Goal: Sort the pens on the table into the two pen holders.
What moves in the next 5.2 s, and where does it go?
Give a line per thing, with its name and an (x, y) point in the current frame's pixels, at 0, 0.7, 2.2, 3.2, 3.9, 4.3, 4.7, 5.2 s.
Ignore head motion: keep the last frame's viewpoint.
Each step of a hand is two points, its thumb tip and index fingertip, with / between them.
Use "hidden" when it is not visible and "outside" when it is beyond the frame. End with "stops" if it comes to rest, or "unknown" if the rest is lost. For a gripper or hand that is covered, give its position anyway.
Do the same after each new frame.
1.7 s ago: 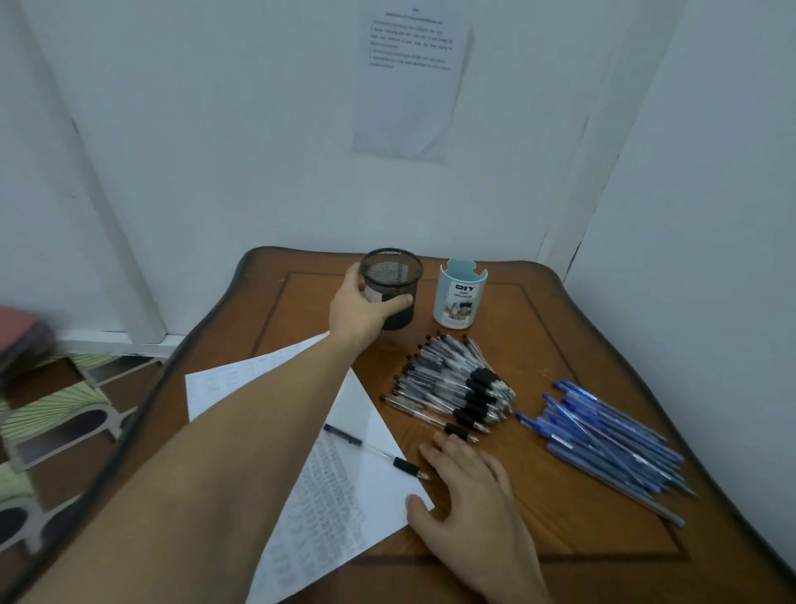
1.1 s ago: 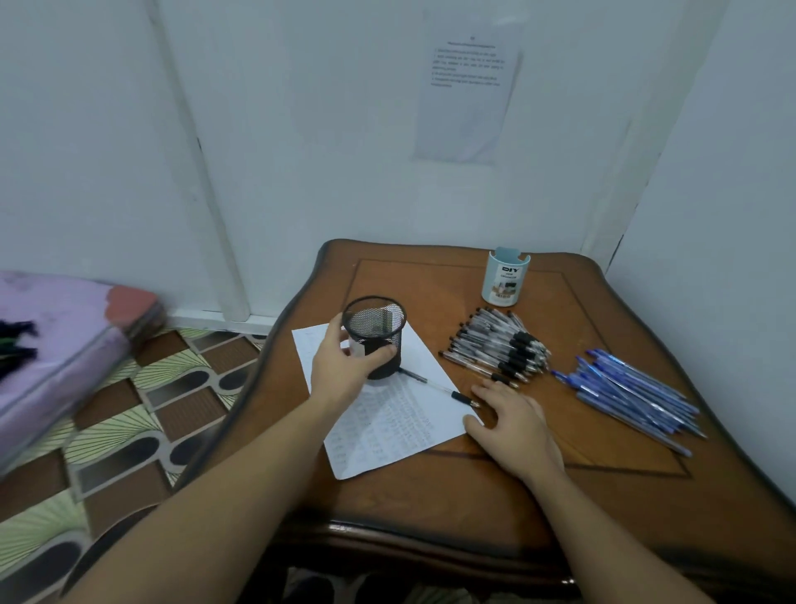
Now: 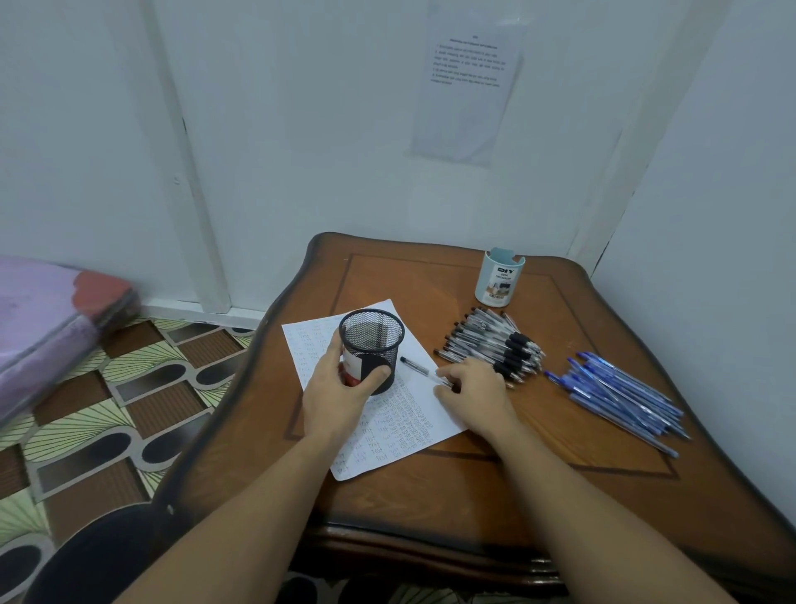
single black pen: (429, 374) (458, 362) hidden hidden hidden hidden hidden hidden
bunch of black pens: (498, 339) (498, 339) (487, 337) (488, 336) (486, 332) (485, 329) (483, 327) (481, 255)
right hand: (438, 383)/(434, 371) (472, 359)/(465, 354) (470, 357)/(491, 310) (470, 359)/(475, 317) (473, 354)/(462, 286) (475, 349)/(456, 284) (477, 345)/(457, 280) (453, 266)/(496, 199)

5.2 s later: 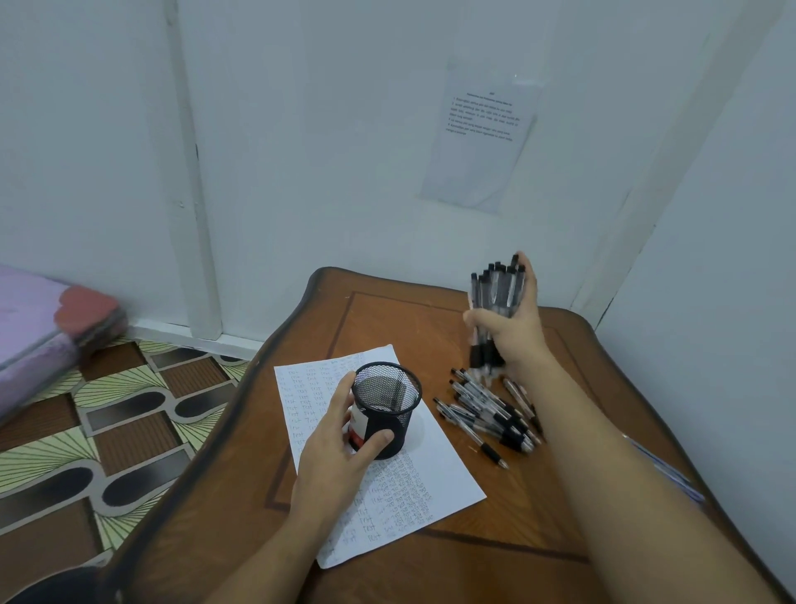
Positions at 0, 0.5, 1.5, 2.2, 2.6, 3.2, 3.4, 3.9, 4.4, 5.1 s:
bunch of black pens: (494, 311) (408, 333) (388, 373) stops
bunch of black pens: (490, 412) (490, 412) (490, 412) (490, 412) (490, 412) (471, 414) (465, 415) (464, 434) (465, 435) (457, 436)
right hand: (464, 322)/(513, 255) (381, 336)/(441, 274) (366, 377)/(399, 331) (381, 377)/(407, 319) (465, 392)/(496, 343) (450, 427)/(472, 361) (452, 442)/(466, 369) (455, 443)/(441, 385) (457, 441)/(435, 388) (451, 432)/(443, 374)

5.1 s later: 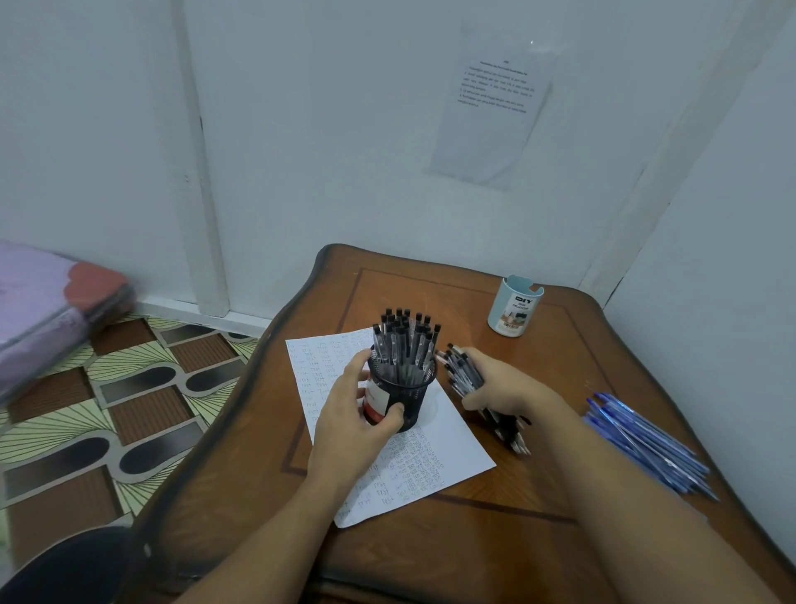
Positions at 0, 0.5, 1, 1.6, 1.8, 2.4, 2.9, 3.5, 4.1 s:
bunch of black pens: (480, 396) (503, 354) (480, 301) (471, 304) (449, 310) (432, 319) (416, 328) (409, 334) (402, 342)
left hand: (402, 405)/(375, 351) (403, 405)/(386, 362) stops
right hand: (461, 404)/(454, 348) (477, 354)/(481, 321) (445, 306)/(477, 273) (445, 310)/(495, 275) (425, 319)/(478, 280) (398, 337)/(478, 279) (454, 313)/(469, 284) (470, 320)/(461, 312) (470, 310)/(456, 289)

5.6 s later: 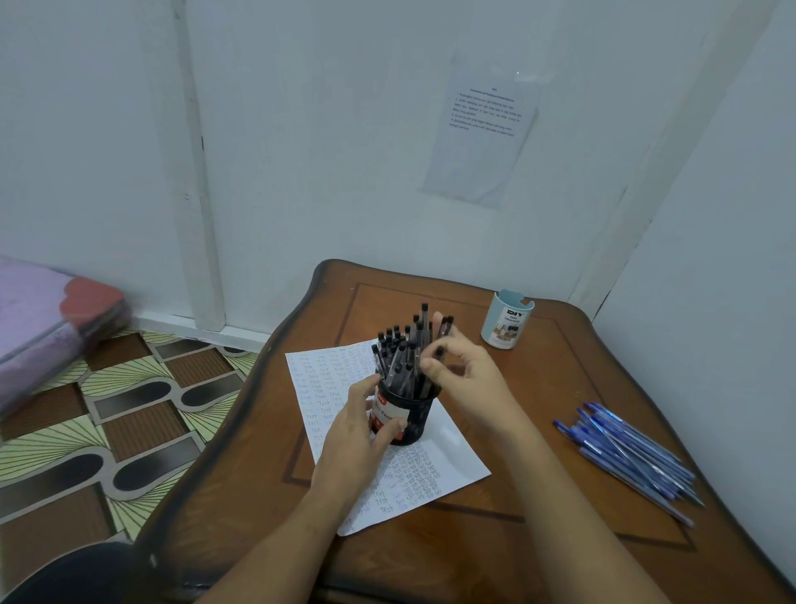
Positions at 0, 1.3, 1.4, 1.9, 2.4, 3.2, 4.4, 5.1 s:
left hand: (404, 418)/(383, 377) (402, 418)/(386, 377) (401, 418)/(386, 377) (418, 427)/(397, 383) (405, 430)/(395, 381) (402, 434)/(394, 374) (409, 440)/(386, 371) (413, 440)/(397, 380)
right hand: (414, 358)/(414, 365) (430, 326)/(427, 306) (431, 325)/(428, 310) (374, 399)/(443, 315) (397, 409)/(413, 360) (382, 414)/(405, 345) (376, 402)/(409, 361) (372, 379)/(440, 332)

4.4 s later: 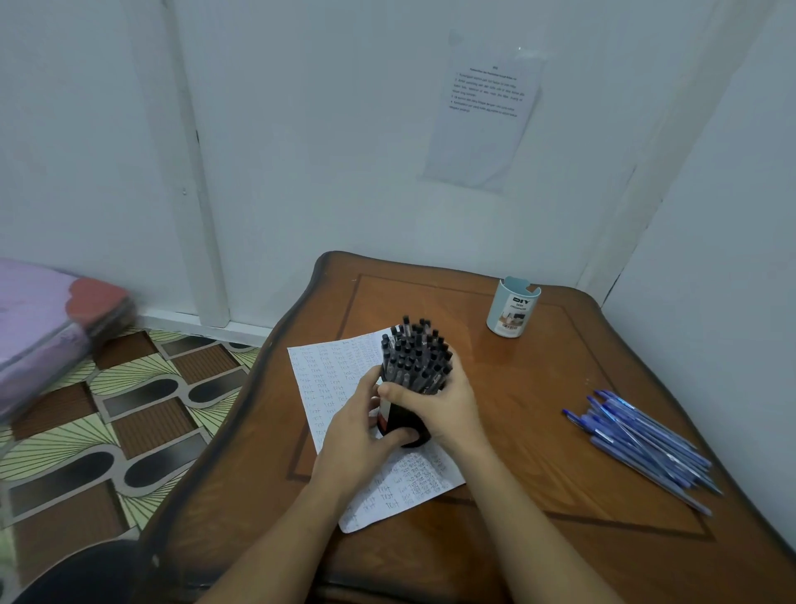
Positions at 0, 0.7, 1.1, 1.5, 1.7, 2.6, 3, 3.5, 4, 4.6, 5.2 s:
black mesh pen holder: (405, 416) (402, 414) (414, 411) (400, 411) (412, 411) (414, 409) (413, 409) (413, 409) (418, 408) (431, 395) (445, 379)
bunch of black pens: (425, 361) (428, 359) (435, 361) (428, 356) (434, 361) (429, 369) (431, 366) (430, 364) (433, 361) (453, 349) (453, 349)
left hand: (413, 433)/(389, 363) (418, 433)/(400, 373) (419, 430)/(395, 364) (422, 433)/(399, 369) (418, 430)/(393, 364) (418, 425)/(389, 364) (418, 426)/(388, 363) (422, 427)/(389, 356) (435, 419)/(398, 361) (446, 401)/(416, 353) (457, 388)/(433, 340)
right hand: (378, 395)/(412, 353) (373, 372)/(443, 322) (424, 403)/(423, 326) (375, 363)/(439, 321) (397, 394)/(428, 329) (396, 341)/(387, 339) (413, 336)/(405, 333) (433, 339)/(423, 325) (432, 361)/(437, 324) (466, 387)/(457, 320) (496, 338)/(504, 303)

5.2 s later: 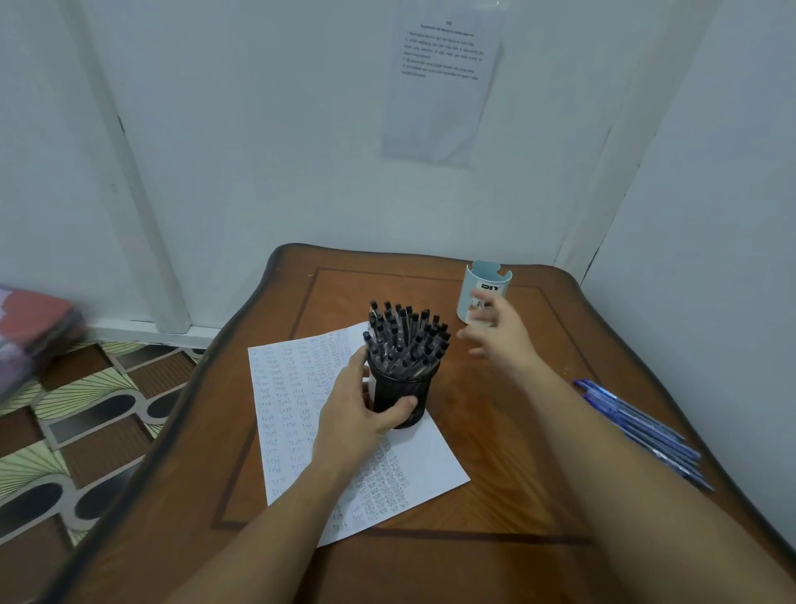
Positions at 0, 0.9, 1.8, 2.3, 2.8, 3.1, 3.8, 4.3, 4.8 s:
black mesh pen holder: (400, 390) (400, 390) (402, 405) stops
light blue pen holder: (483, 291) (496, 333) (489, 398) stops
bunch of blue pens: (644, 432) (644, 432) (644, 432) (644, 432) (644, 432) (608, 427) (602, 440) (590, 443) (576, 421)
left hand: (415, 399)/(383, 346) (414, 396)/(383, 342) (412, 414)/(376, 353) (420, 414)/(367, 361) stops
right hand: (461, 334)/(469, 293) (484, 338)/(523, 298) (476, 414)/(521, 357) (475, 420)/(524, 363) (476, 430)/(525, 363) (550, 437)/(582, 362) (582, 455)/(590, 390) (565, 453)/(567, 401) (560, 443)/(568, 418)

